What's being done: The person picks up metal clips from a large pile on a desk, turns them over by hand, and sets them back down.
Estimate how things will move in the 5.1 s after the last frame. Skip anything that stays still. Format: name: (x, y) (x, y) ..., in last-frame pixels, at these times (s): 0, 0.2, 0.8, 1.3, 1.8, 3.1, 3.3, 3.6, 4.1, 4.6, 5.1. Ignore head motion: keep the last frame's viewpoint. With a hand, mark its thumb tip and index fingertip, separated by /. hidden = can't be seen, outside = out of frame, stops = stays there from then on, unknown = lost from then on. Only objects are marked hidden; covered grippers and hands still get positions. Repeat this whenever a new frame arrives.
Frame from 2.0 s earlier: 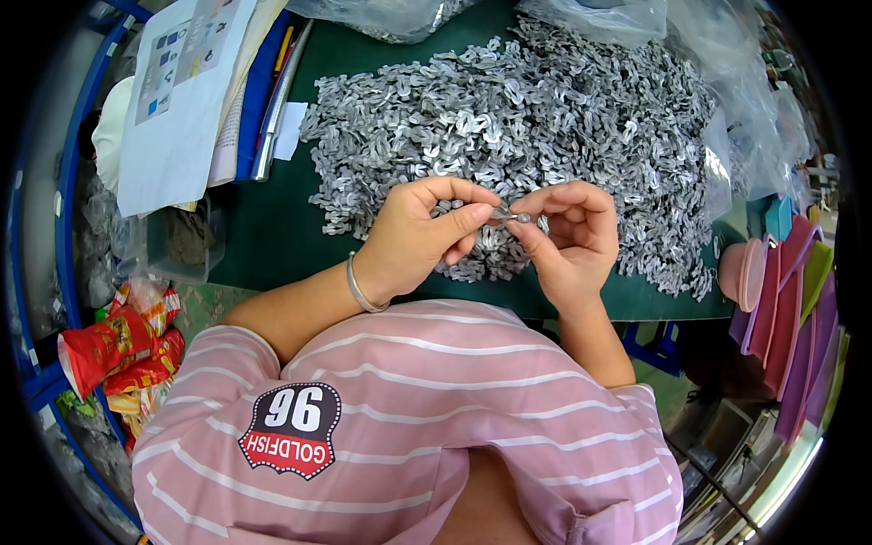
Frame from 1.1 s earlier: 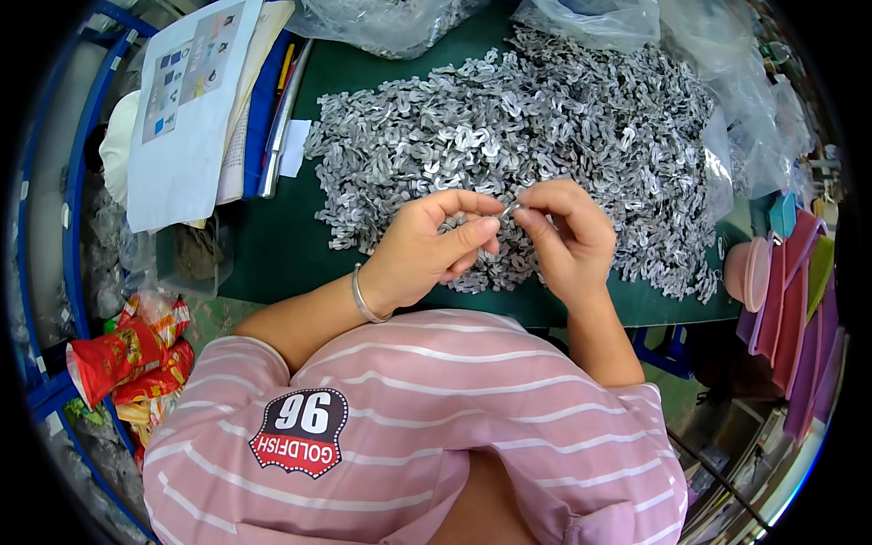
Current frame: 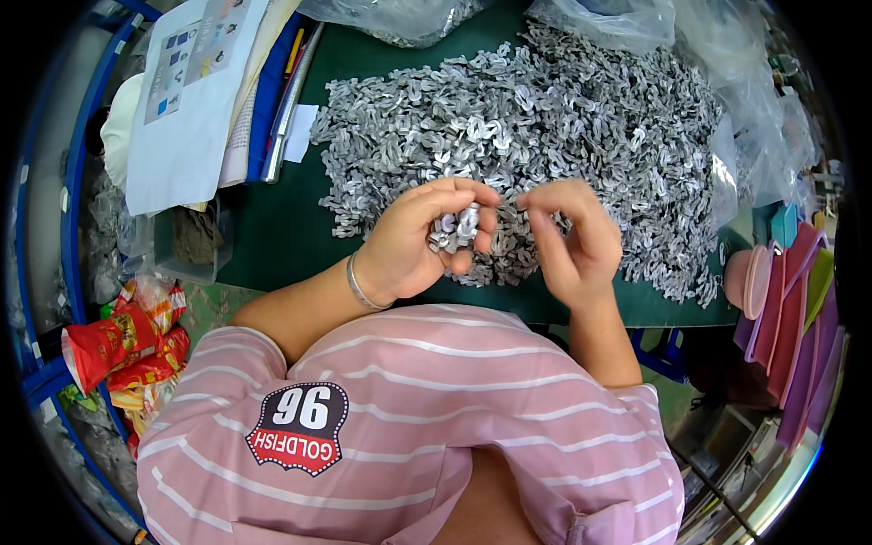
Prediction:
handful of metal clips: (452, 229) (440, 244) hidden hidden (436, 236) hidden hidden (449, 212) (464, 221) (510, 214) (500, 212)
left hand: (469, 188)/(490, 196) (472, 194)/(474, 206) (498, 228)/(496, 214) (487, 209)/(500, 212) (463, 186)/(488, 193) (487, 204)/(495, 187) (480, 195)/(498, 190) (446, 155)/(502, 173) (408, 124)/(508, 146) (419, 129)/(517, 158) (501, 222)/(506, 212)
right hand: (534, 211)/(535, 204) (517, 173)/(505, 162) (511, 219)/(514, 213) (515, 229)/(556, 200) (526, 182)/(527, 170) (513, 220)/(556, 183) (517, 222)/(553, 193) (530, 168)/(538, 153) (486, 222)/(467, 205) (507, 230)/(514, 204) (504, 228)/(513, 219)

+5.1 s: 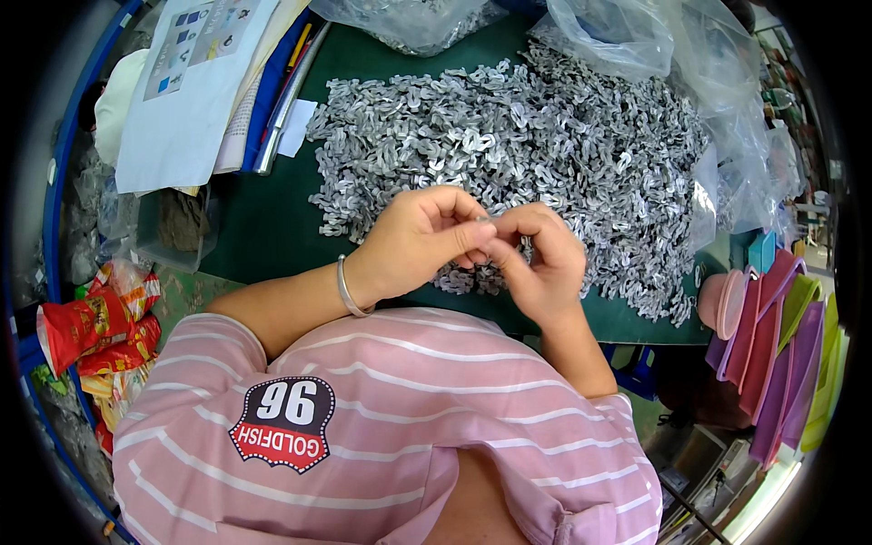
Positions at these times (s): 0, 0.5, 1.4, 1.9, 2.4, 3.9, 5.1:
handful of metal clips: (488, 222) (479, 209) (436, 212) (441, 238) (430, 228) hidden (435, 218)
left hand: (489, 231)/(494, 223) (461, 191)/(479, 191) (485, 227)/(486, 203) (465, 204)/(491, 202) (456, 198)/(463, 197) (455, 201)/(468, 204) (482, 238)/(481, 219)
right hand: (490, 238)/(500, 229) (503, 184)/(517, 174) (499, 228)/(504, 214) (490, 239)/(514, 227) (509, 164)/(518, 151) (498, 153)/(494, 137) (500, 230)/(496, 224)

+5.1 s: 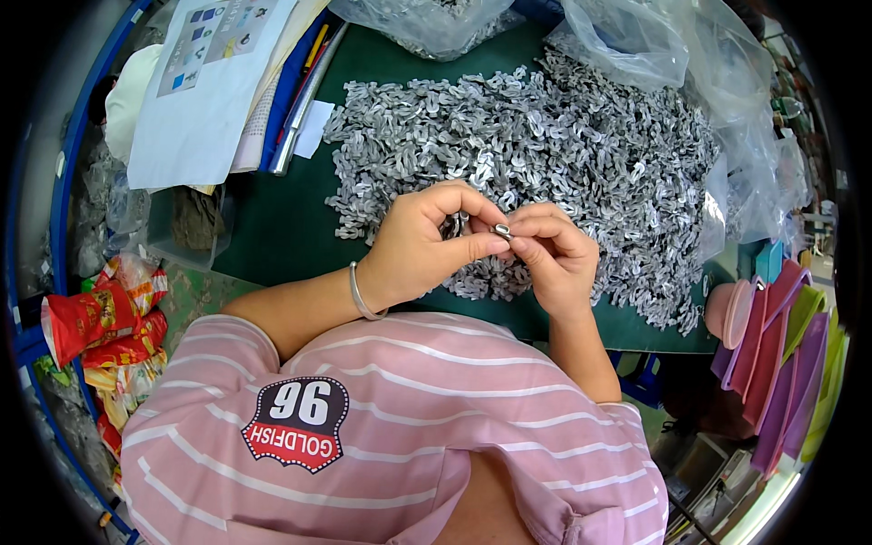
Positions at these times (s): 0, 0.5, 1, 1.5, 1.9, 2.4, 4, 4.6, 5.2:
handful of metal clips: (452, 225) (451, 223) (449, 238) (440, 213) (439, 214) (434, 240) (418, 230) (390, 258) (422, 231)
silver metal clip: hidden hidden hidden (501, 188) (505, 224) hidden hidden hidden hidden
silver metal clip: hidden hidden hidden hidden hidden hidden (480, 235) (397, 243) hidden
left hand: (499, 246)/(498, 227) (492, 234)/(494, 222) (464, 198)/(482, 213) (483, 218)/(479, 192) (480, 215)/(484, 209) (459, 202)/(478, 210) (460, 243)/(466, 217) (404, 217)/(421, 217) (461, 246)/(462, 224)
right hand: (516, 238)/(513, 232) (524, 242)/(553, 228) (526, 212)/(529, 205) (504, 203)/(512, 196) (499, 244)/(544, 208) (522, 215)/(525, 204) (488, 248)/(508, 228) (503, 217)/(504, 209) (497, 231)/(493, 217)

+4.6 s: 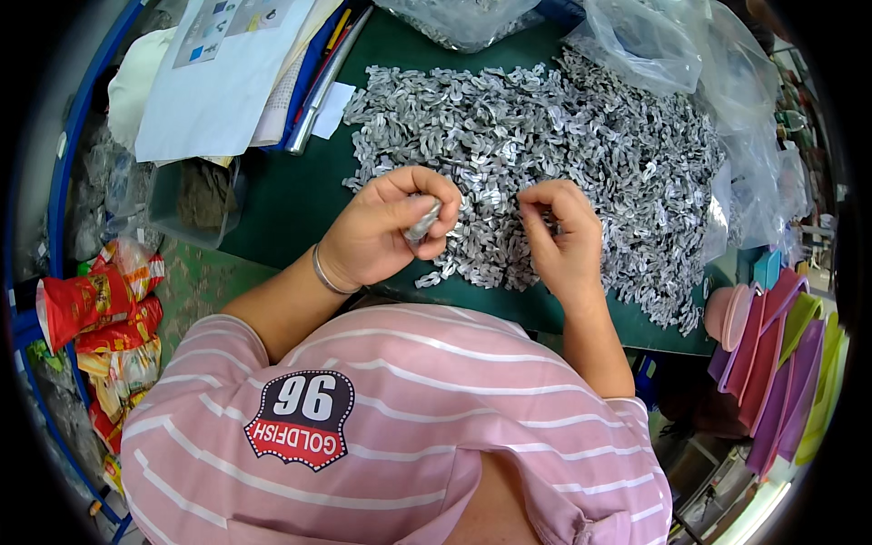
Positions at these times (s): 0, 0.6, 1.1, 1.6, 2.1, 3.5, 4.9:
handful of metal clips: (416, 238) (444, 215) (439, 209) (431, 234) hidden hidden (432, 234)
silver metal clip: hidden (498, 219) (498, 217) (474, 206) (480, 205) hidden hidden
left hand: (432, 197)/(449, 199) (484, 232)/(484, 210) (480, 225)/(484, 205) (461, 201)/(480, 189) (463, 198)/(475, 188) (459, 198)/(469, 192) (464, 188)/(474, 197)
right hand: (523, 207)/(525, 199) (519, 219)/(516, 205) (509, 238)/(549, 207) (528, 219)/(535, 207) (498, 224)/(507, 211) (517, 204)/(522, 191) (533, 207)/(538, 198)

